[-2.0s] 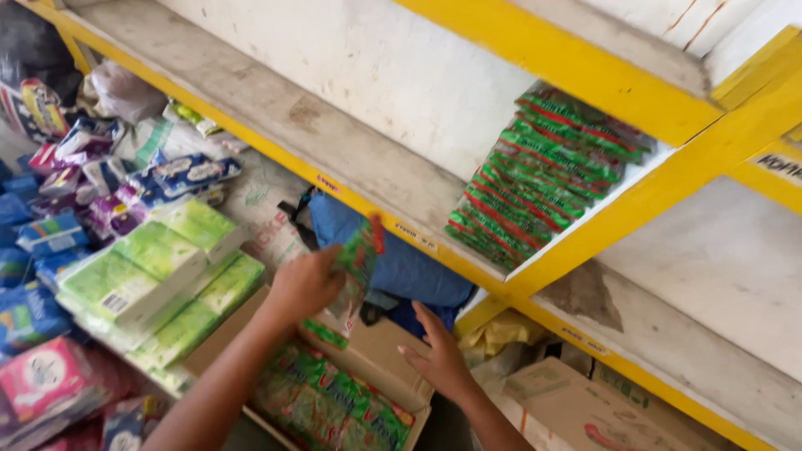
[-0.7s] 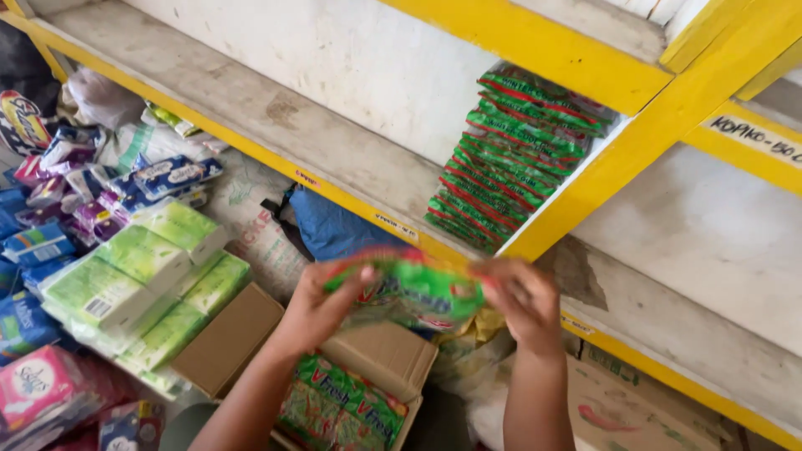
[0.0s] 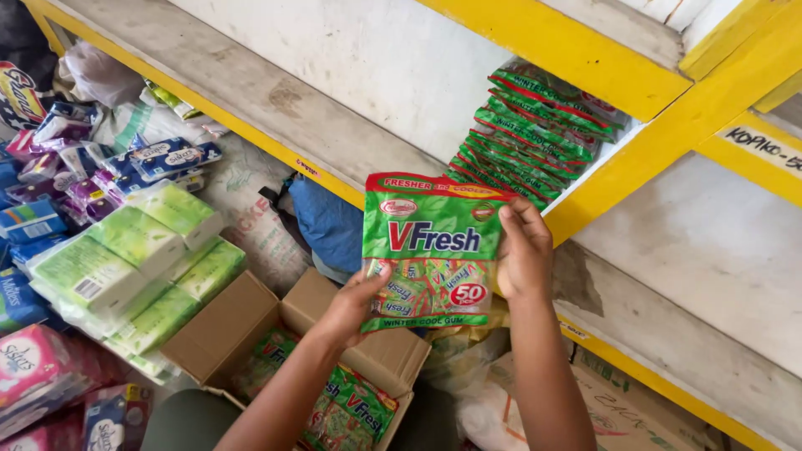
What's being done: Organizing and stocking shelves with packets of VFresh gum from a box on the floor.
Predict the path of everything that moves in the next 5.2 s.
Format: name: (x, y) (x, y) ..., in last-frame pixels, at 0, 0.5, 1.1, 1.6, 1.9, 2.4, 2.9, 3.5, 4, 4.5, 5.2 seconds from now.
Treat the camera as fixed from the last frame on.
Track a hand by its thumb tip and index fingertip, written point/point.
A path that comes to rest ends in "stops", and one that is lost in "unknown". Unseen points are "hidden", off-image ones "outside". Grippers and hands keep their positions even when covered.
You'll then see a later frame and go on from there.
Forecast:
green VFresh gum packet: (432, 254) (437, 198) (546, 112) (554, 95) (550, 98) (547, 97) hidden hidden hidden hidden hidden
green VFresh gum packet: hidden hidden hidden hidden hidden hidden hidden (356, 422) (358, 414) (365, 407) (371, 337)
left hand: (385, 274)/(402, 266) (392, 207)/(421, 202) (500, 83)/(493, 86) (513, 68)/(500, 43) (526, 75)/(511, 46) (545, 63)/(546, 46) (470, 105)/(470, 118) (329, 410)/(327, 411) (343, 410)/(327, 404) (350, 406)/(342, 406) (338, 328)/(350, 328)
right hand: (506, 216)/(510, 205) (505, 229)/(486, 195) (586, 137)/(584, 122) (554, 142)/(575, 104) (545, 149)/(580, 106) (547, 148)/(593, 111) (495, 229)/(509, 201) (352, 430)/(359, 415) (345, 448)/(356, 414) (362, 417)/(364, 404) (411, 305)/(401, 304)

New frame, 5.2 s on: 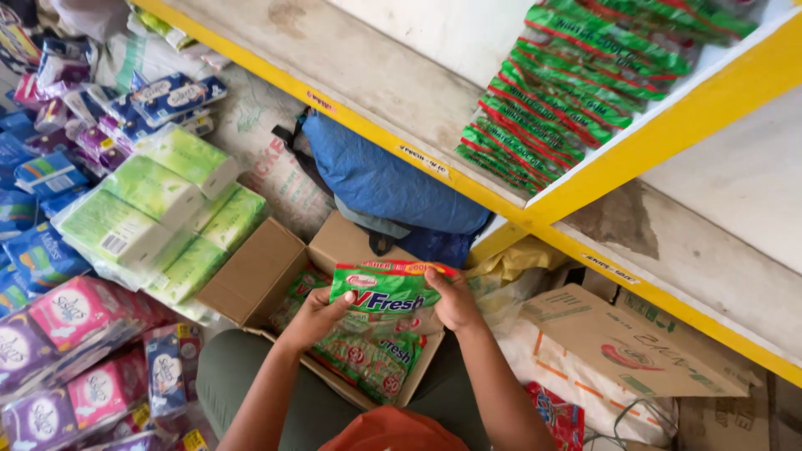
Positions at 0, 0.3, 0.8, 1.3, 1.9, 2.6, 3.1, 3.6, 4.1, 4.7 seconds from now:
green VFresh gum packet: (386, 307) (407, 277) (424, 150) (575, 24) (655, 10) (643, 0) outside hidden hidden hidden
green VFresh gum packet: hidden hidden hidden hidden hidden hidden hidden (366, 351) (369, 370) (364, 355)
left hand: (351, 298)/(363, 296) (371, 306)/(382, 295) (406, 194)/(400, 175) (539, 45)/(535, 17) outside outside unknown
right hand: (429, 273)/(419, 271) (464, 241)/(453, 229) (480, 231)/(480, 188) (671, 107)/(681, 61) (713, 80)/(749, 28) (637, 79)/(718, 22) (634, 86)/(719, 24) (521, 188)/(554, 141) (372, 355)/(373, 348) (346, 371)/(348, 356)

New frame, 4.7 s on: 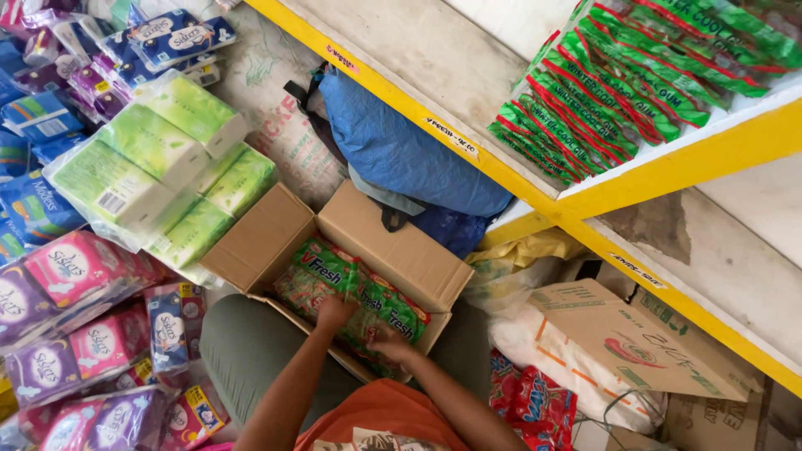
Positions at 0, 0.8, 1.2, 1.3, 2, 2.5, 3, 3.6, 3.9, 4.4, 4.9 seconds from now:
green VFresh gum packet: (386, 331) (353, 303) (379, 257) (395, 237) (489, 36) (480, 33) (481, 37) (488, 37) (470, 63) stops
green VFresh gum packet: hidden hidden hidden hidden hidden hidden hidden hidden (299, 219) (308, 292) (317, 291)
left hand: (357, 303)/(347, 299) (344, 300)/(354, 294) (370, 253)/(376, 238) (388, 234)/(391, 213) (449, 27)/outside (438, 32)/(424, 8) (445, 31)/(444, 15) (458, 53)/(459, 27) (412, 84)/(419, 67) (311, 300)/(314, 296) (301, 315)/(305, 311)
right hand: (367, 346)/(368, 329) (397, 321)/(375, 301) (436, 280)/(420, 245) (452, 264)/(437, 227) (484, 117)/(497, 76) (452, 121)/(472, 81) (448, 124)/(469, 88) (462, 122)/(476, 92) (443, 175)/(452, 149) (351, 324)/(347, 322) (331, 312)/(335, 323)

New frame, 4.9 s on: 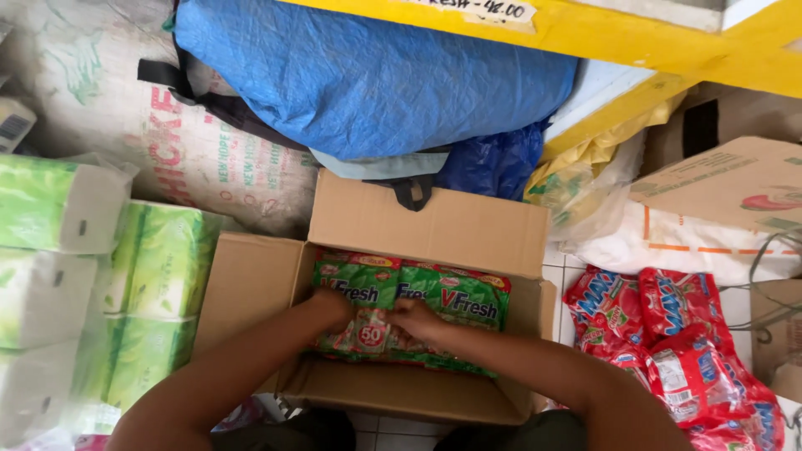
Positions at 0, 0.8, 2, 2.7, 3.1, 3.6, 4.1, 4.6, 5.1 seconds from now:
green VFresh gum packet: (353, 307) (446, 264) outside outside outside hidden hidden hidden hidden
green VFresh gum packet: (469, 319) (469, 319) (469, 319) (469, 319) (469, 319) (469, 319) (463, 306) stops
left hand: (353, 345)/(353, 333) (408, 324)/(424, 295) outside outside outside outside (428, 303)/(416, 284) (431, 292)/(421, 275) (436, 281)/(431, 283)
right hand: (381, 317)/(391, 323) (500, 271)/(482, 256) outside (439, 20)/outside (419, 22)/outside (451, 205)/(451, 150) (453, 307)/(444, 286) (468, 333)/(453, 293) (473, 329)/(461, 307)

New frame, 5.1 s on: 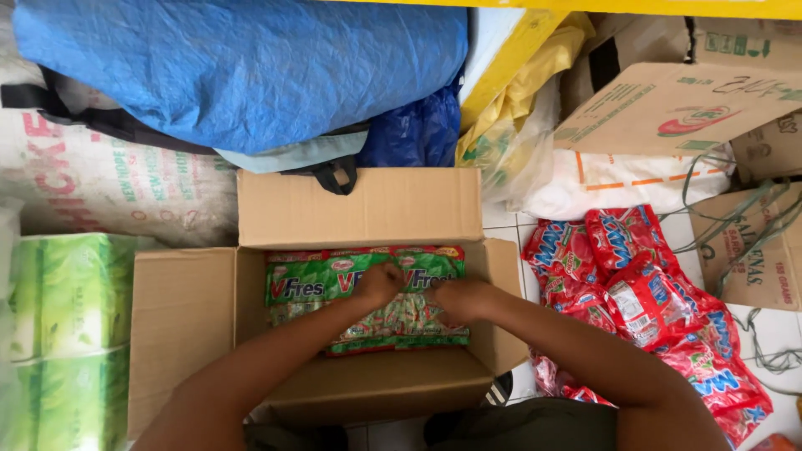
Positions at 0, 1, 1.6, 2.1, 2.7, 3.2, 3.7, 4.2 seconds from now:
green VFresh gum packet: (431, 296) (429, 303) (407, 299) (372, 183) outside outside outside hidden
green VFresh gum packet: (363, 298) (363, 298) (363, 298) (363, 298) (363, 298) (363, 298) (363, 298) (379, 318)
left hand: (403, 278)/(398, 281) (400, 279)/(396, 277) (388, 283)/(391, 282) (345, 258)/(311, 196) outside outside outside (360, 306)/(358, 303)
right hand: (442, 319)/(429, 299) (439, 299)/(433, 246) (436, 309)/(417, 287) (444, 238)/(438, 234) outside outside outside (402, 302)/(394, 291)

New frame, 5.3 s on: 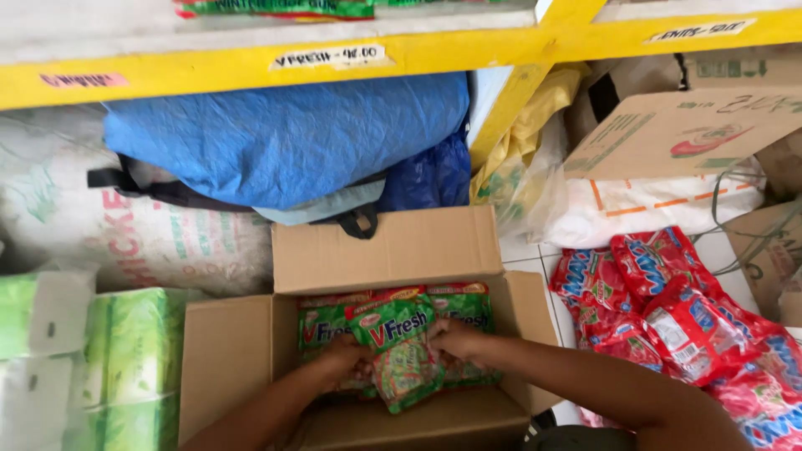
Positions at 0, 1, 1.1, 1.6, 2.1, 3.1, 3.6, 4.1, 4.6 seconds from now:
green VFresh gum packet: (399, 348) (254, 90) (226, 12) outside outside outside hidden hidden hidden
green VFresh gum packet: (326, 338) (326, 338) (326, 338) (326, 338) (326, 338) (326, 338) (348, 334) (349, 337) (361, 339)
left hand: (371, 347)/(369, 349) (140, 90)/(143, 94) outside/(109, 6) outside outside outside (363, 326)/(334, 332) (335, 347)/(331, 346) (344, 359)/(341, 351)
right hand: (431, 345)/(430, 342) (388, 85)/(368, 70) (362, 23)/(342, 9) outside (257, 26)/outside (282, 74)/outside (419, 303)/(413, 299) (387, 331)/(387, 318) (387, 324)/(394, 326)

